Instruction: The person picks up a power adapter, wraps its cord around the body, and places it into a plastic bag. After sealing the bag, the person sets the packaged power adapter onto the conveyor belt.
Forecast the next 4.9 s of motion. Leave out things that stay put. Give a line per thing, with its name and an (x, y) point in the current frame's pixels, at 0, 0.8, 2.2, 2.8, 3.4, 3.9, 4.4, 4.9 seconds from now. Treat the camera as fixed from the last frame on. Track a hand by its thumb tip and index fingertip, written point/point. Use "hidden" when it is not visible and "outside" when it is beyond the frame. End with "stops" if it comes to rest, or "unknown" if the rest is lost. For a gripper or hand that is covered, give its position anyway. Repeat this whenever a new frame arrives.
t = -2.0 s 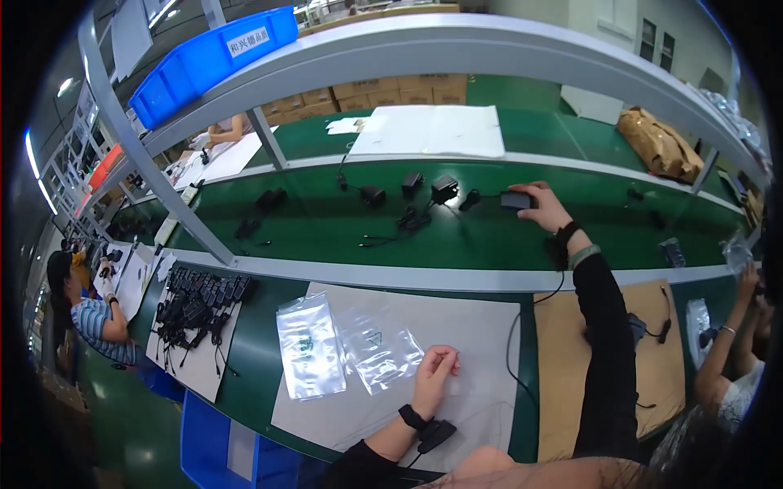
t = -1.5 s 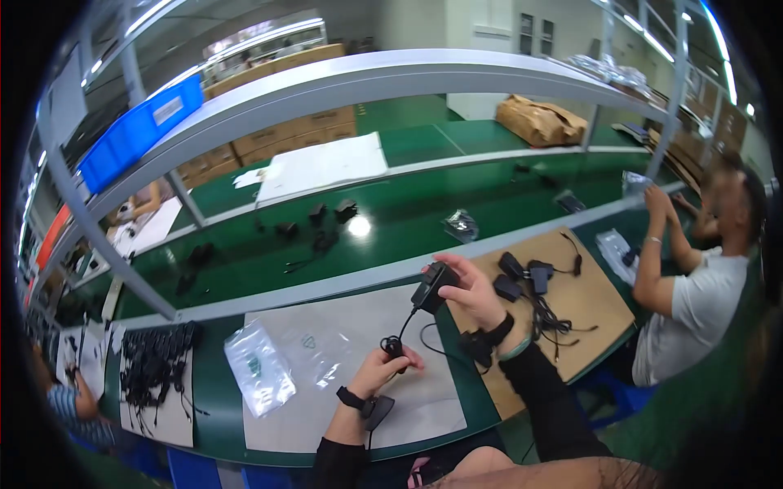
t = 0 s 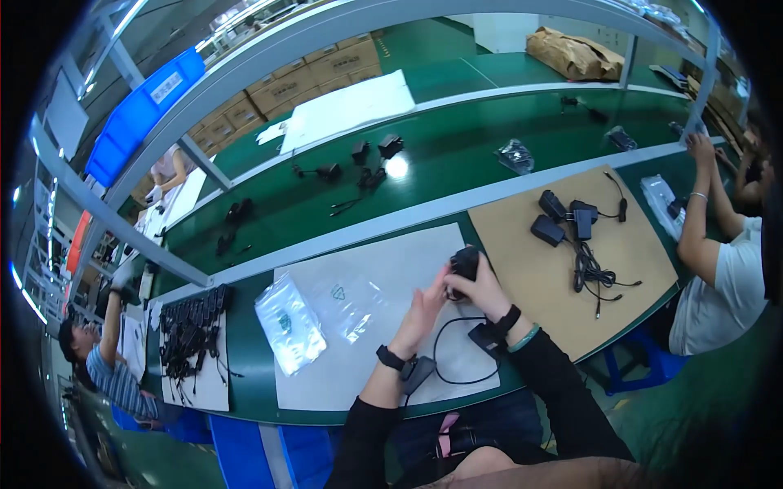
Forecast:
black power adapter with cord: (464, 269) (456, 263) (450, 265) (429, 293) (438, 281) (433, 296) (439, 304) (439, 291)
clear plastic bag: (350, 306) (350, 306) (336, 295) (428, 274) (418, 271) (429, 281) (427, 282) (426, 265)
left hand: (431, 292)/(435, 267) (462, 312)/(465, 306) (359, 309)/(355, 292) (400, 283)/(400, 282) (391, 283)/(387, 285) (409, 293)/(411, 290) (409, 292)/(409, 288) (418, 294)/(419, 288)
right hand: (455, 270)/(460, 253) (461, 271)/(452, 256) (454, 266)/(446, 267) (440, 303)/(426, 285) (448, 294)/(442, 264) (445, 306)/(430, 281) (451, 296)/(431, 299) (438, 292)/(438, 269)

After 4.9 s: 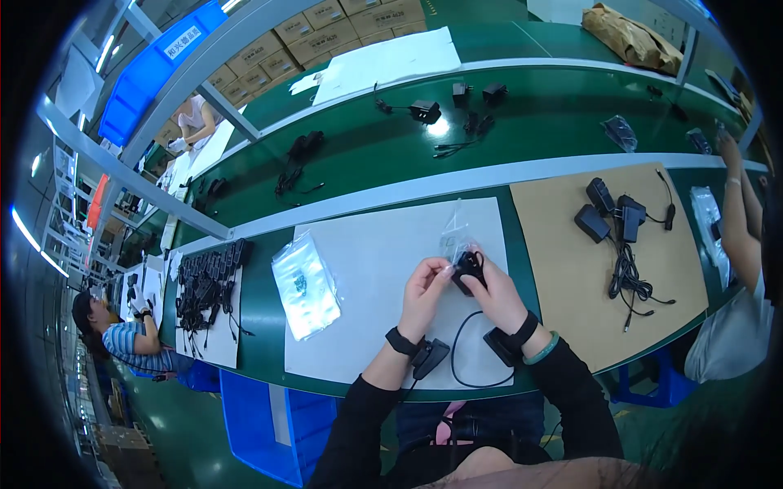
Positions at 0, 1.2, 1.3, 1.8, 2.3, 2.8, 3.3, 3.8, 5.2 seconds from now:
black power adapter with cord: (469, 271) (492, 242) (511, 231) (479, 246) (489, 237) (459, 284) (459, 279) (466, 276) (430, 270)
clear plastic bag: (459, 241) (474, 226) (501, 214) (475, 216) (484, 233) (457, 283) (459, 278) (463, 275) (439, 269)
left hand: (445, 271)/(447, 265) (461, 278)/(461, 273) (453, 274)/(452, 268) (468, 264)/(458, 257) (491, 294)/(496, 291) (446, 291)/(436, 257) (459, 290)/(450, 263) (450, 289)/(439, 256) (454, 278)/(444, 253)
right hand: (467, 273)/(472, 246) (499, 247)/(492, 238) (510, 239)/(500, 234) (489, 252)/(483, 246) (496, 249)/(495, 236) (468, 292)/(464, 269) (469, 294)/(466, 266) (476, 293)/(470, 267) (473, 283)/(471, 274)

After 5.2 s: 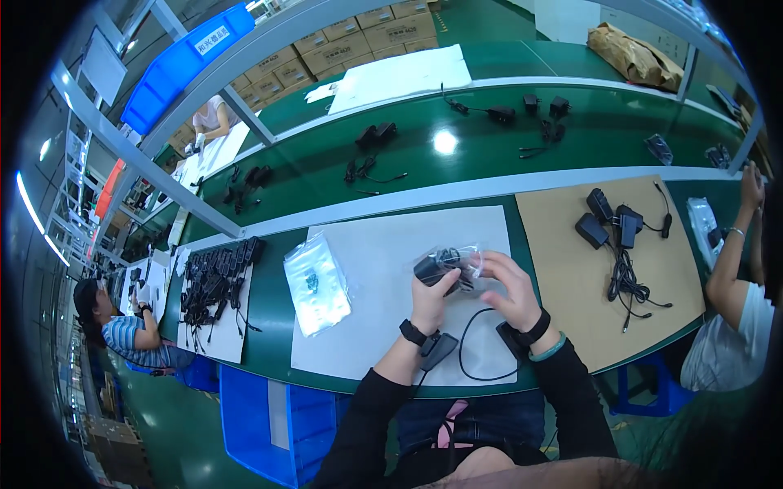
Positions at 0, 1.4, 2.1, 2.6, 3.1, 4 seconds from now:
black power adapter with cord: (439, 269) (443, 272) (454, 209) (542, 140) stops
clear plastic bag: (448, 268) (446, 272) (454, 209) (542, 140) stops
black power adapter with cord: (502, 115) (502, 115) (502, 115) (502, 115) (526, 103) (467, 224)
left hand: (461, 278)/(452, 254) (463, 277)/(441, 253) (427, 254)/(439, 249) (419, 270)/(429, 280) (420, 270)/(428, 280) (459, 269)/(455, 241)
right hand: (480, 280)/(478, 272) (472, 287)/(477, 270) (466, 234)/(467, 214) (506, 150)/(528, 135) (541, 126)/(543, 105) (510, 253)/(496, 229)

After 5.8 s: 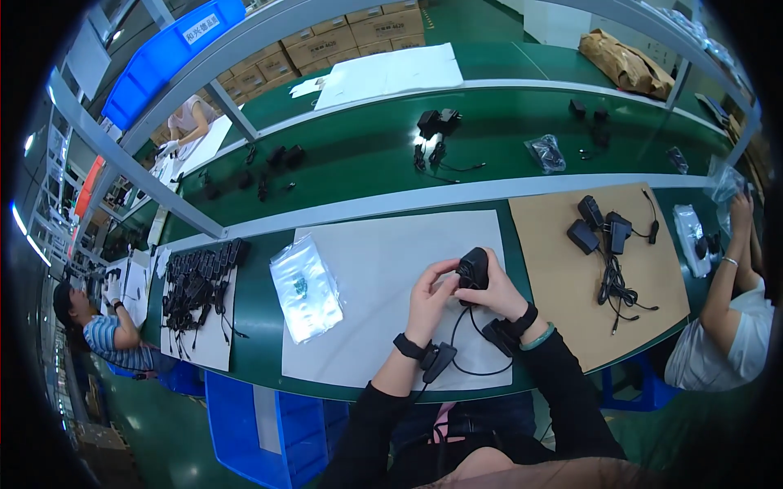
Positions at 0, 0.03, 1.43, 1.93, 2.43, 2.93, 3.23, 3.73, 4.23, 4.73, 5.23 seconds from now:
black power adapter with cord: (472, 270) (472, 271) (457, 258) (462, 266) (465, 263) (467, 264) (469, 264) (451, 299) (462, 265) (469, 257) (484, 251)
clear plastic bag: hidden hidden hidden (302, 290) (302, 290) (302, 286) (301, 289) (395, 277) (438, 257) (458, 237) (508, 266)
left hand: (455, 277)/(456, 258) (453, 277)/(456, 260) (456, 280)/(453, 283) (454, 298)/(452, 290) (311, 314)/(305, 296) (306, 305)/(305, 293) (307, 313)/(307, 302) (366, 266)/(373, 260) (412, 261)/(419, 255) (414, 263)/(420, 260) (449, 254)/(441, 247)
right hand: (458, 293)/(473, 250) (458, 294)/(470, 251) (467, 270)/(461, 252) (474, 262)/(465, 257) (478, 256)/(466, 250) (476, 258)/(464, 250) (476, 257)/(464, 250) (462, 289)/(444, 269) (469, 274)/(464, 252) (476, 268)/(478, 242) (487, 250)/(480, 243)

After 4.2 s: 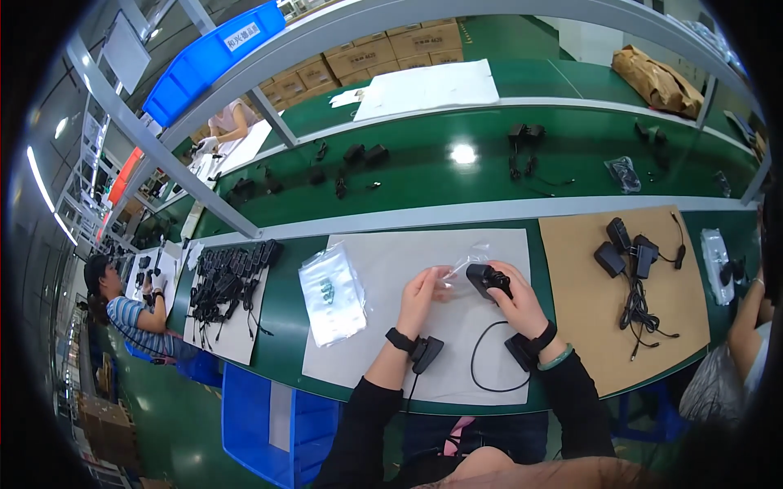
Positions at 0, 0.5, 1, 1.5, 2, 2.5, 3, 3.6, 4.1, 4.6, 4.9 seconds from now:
black power adapter with cord: (487, 280) (496, 271) (508, 268) (523, 259) (485, 296) (491, 285) (484, 291) (490, 284) (497, 289) (496, 283) (507, 265)
clear plastic bag: (465, 271) (485, 253) (532, 284) (503, 258) (470, 286) (458, 260) (476, 253) (474, 255) (489, 272) (490, 266) (504, 251)
left hand: (440, 274)/(448, 268) (442, 276)/(448, 273) (477, 269)/(469, 262) (483, 275)/(480, 274) (465, 282)/(459, 287) (449, 272)/(444, 270) (453, 282)/(456, 281) (470, 285)/(474, 282) (490, 298)/(488, 290) (468, 286)/(467, 279) (485, 298)/(484, 289)
right hand: (494, 290)/(491, 268) (501, 285)/(505, 258) (513, 268)/(508, 261) (534, 260)/(524, 251) (497, 295)/(484, 282) (500, 290)/(497, 267) (493, 289)/(486, 275) (490, 292)/(492, 262) (495, 290)/(494, 282) (502, 281)/(497, 274) (514, 275)/(508, 258)

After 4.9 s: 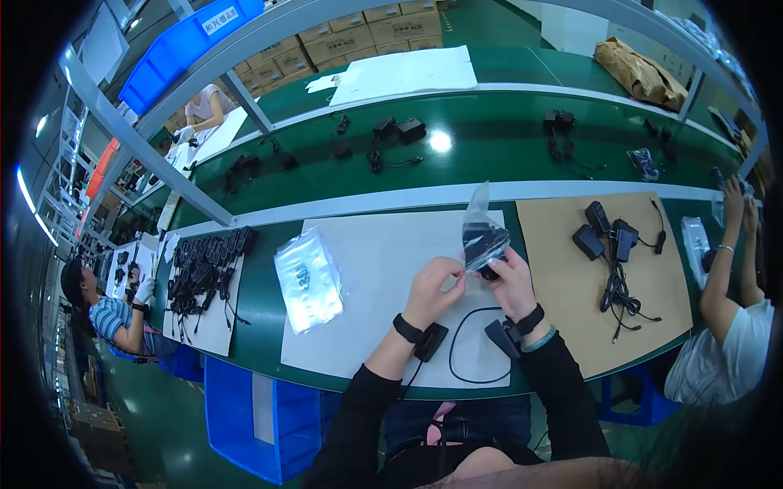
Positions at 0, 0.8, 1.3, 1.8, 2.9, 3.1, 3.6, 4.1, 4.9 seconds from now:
black power adapter with cord: (485, 247) (470, 251) (487, 240) (486, 242) (455, 260) (452, 262) (443, 267) (432, 262) (428, 262)
clear plastic bag: (482, 232) (467, 242) (484, 228) (486, 239) (463, 264) (462, 264) (461, 267) (452, 263) (449, 260)
left hand: (463, 280)/(462, 271) (486, 293)/(493, 287) (472, 282)/(470, 269) (462, 269)/(461, 265) (456, 278)/(449, 250) (458, 276)/(448, 248) (462, 274)/(454, 254) (441, 263)/(441, 251) (444, 262)/(429, 244)
right hand: (492, 257)/(486, 240) (477, 265)/(474, 246) (490, 262)/(491, 239) (487, 263)/(489, 245) (469, 278)/(468, 253) (472, 272)/(468, 252) (474, 274)/(472, 260) (492, 270)/(492, 264) (485, 270)/(493, 257)

